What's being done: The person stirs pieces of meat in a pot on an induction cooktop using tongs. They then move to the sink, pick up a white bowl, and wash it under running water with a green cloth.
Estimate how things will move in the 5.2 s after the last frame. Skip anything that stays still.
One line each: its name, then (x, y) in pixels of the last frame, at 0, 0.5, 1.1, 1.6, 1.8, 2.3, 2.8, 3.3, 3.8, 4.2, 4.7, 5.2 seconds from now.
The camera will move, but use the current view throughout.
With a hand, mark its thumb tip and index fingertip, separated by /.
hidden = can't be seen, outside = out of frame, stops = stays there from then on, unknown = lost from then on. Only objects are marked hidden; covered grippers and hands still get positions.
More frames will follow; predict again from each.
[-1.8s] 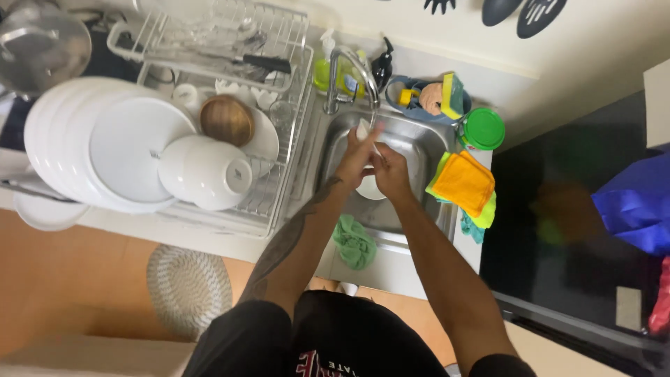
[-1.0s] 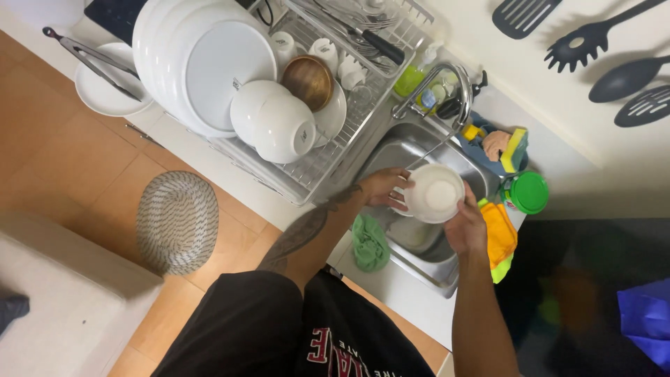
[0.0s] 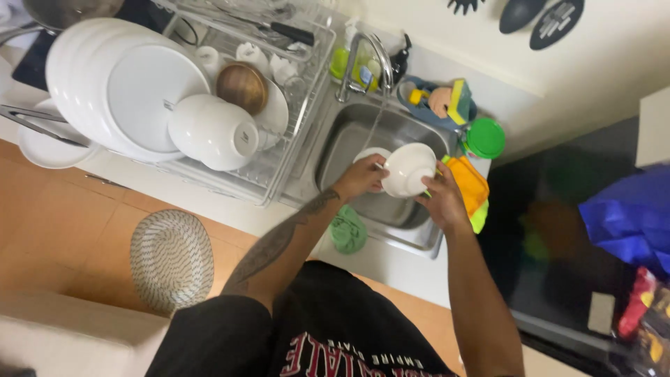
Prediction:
small white flared bowl: (408, 170) (435, 143) (386, 141) (242, 149) (239, 152) (246, 146) (259, 156) (265, 164) stops
round white bowl with logo on base: (370, 160) (370, 160) (370, 160) (370, 160) (370, 160) (370, 160) (370, 160) (375, 176) (370, 158) (390, 148) (381, 154) (366, 134)
left hand: (389, 169)/(389, 166) (410, 162)/(413, 155) (366, 175)/(366, 167) (231, 180)/(230, 179) (230, 179)/(229, 180) (241, 180)/(242, 174) (250, 186)/(246, 178) (265, 196)/(260, 186) (385, 168)/(383, 157) (395, 130)/(393, 126) (367, 125)/(379, 134) (366, 126)/(370, 121)
right hand: (426, 179)/(433, 160) (441, 142)/(463, 120) (391, 143)/(411, 124) (231, 151)/(256, 121) (229, 152)/(255, 127) (232, 159)/(264, 129) (298, 163)/(306, 146) (371, 202)/(372, 194) (375, 166)/(366, 165) (408, 147)/(399, 140) (408, 136)/(397, 139) (364, 123)/(362, 115)

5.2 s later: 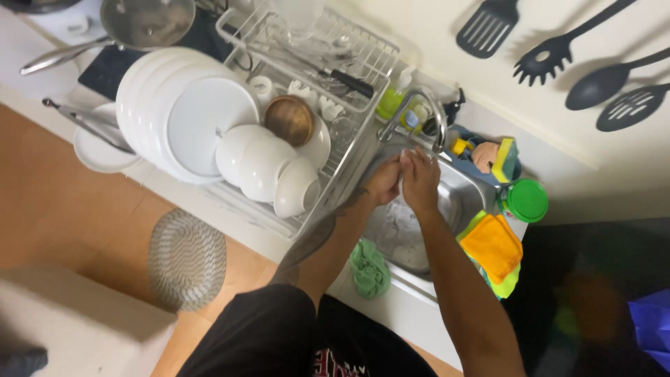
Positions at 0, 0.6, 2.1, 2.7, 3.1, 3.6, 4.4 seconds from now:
round white bowl with logo on base: (406, 170) (421, 167) (415, 187) (406, 184) (425, 181) (421, 177) (423, 182)
left hand: (407, 161)/(413, 155) (398, 144)/(408, 145) (390, 168)/(398, 174) (390, 160)/(393, 169) (409, 149)/(419, 160) (409, 152)/(422, 154) (404, 155)/(411, 162)
right hand: (407, 159)/(406, 150) (455, 164)/(435, 152) (381, 215)/(395, 173) (395, 222)/(396, 194) (437, 188)/(439, 168) (447, 178)/(429, 178) (458, 172)/(443, 175)

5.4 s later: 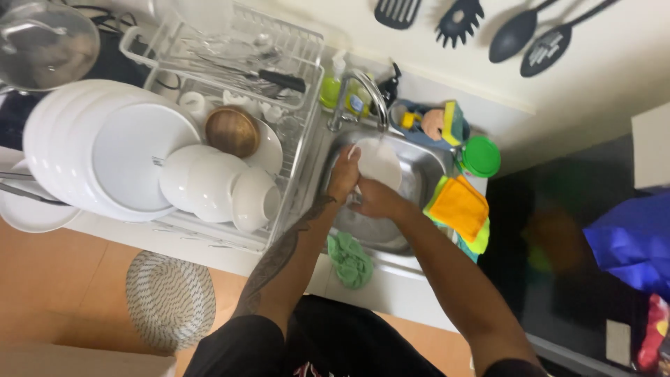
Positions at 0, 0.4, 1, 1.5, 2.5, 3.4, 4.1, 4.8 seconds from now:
round white bowl with logo on base: (376, 165) (376, 164) (354, 168) (378, 180) (375, 179) (326, 184) (336, 191) (401, 184)
left hand: (357, 151)/(354, 144) (355, 142)/(364, 149) (347, 154)/(349, 153) (352, 162)/(359, 172) (355, 168)/(350, 166) (294, 184)/(302, 179) (309, 188)/(314, 186) (402, 220)/(356, 171)
right hand: (351, 210)/(347, 186) (403, 152)/(392, 148) (363, 151)/(362, 139) (400, 153)/(396, 168) (407, 170)/(399, 164) (349, 76)/(339, 84) (359, 179)/(355, 171) (415, 199)/(434, 162)

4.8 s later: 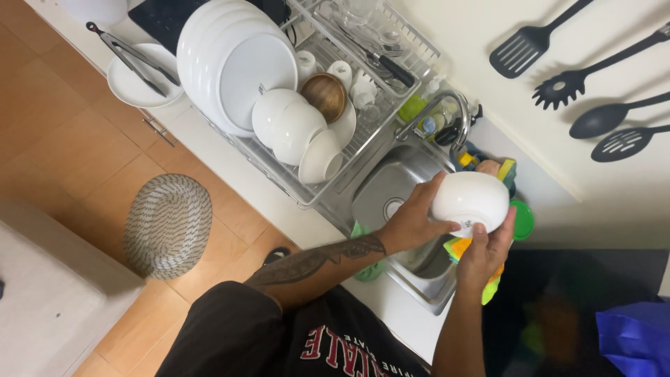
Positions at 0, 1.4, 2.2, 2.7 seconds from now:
round white bowl with logo on base: (470, 203) (438, 216) (398, 126) (401, 130)
left hand: (457, 230)/(441, 172) (435, 228)/(413, 189) (402, 136)/(393, 89) (408, 135)/(403, 114)
right hand: (474, 222)/(505, 204) (456, 220)/(465, 216) (388, 147)/(423, 130) (392, 146)/(405, 137)

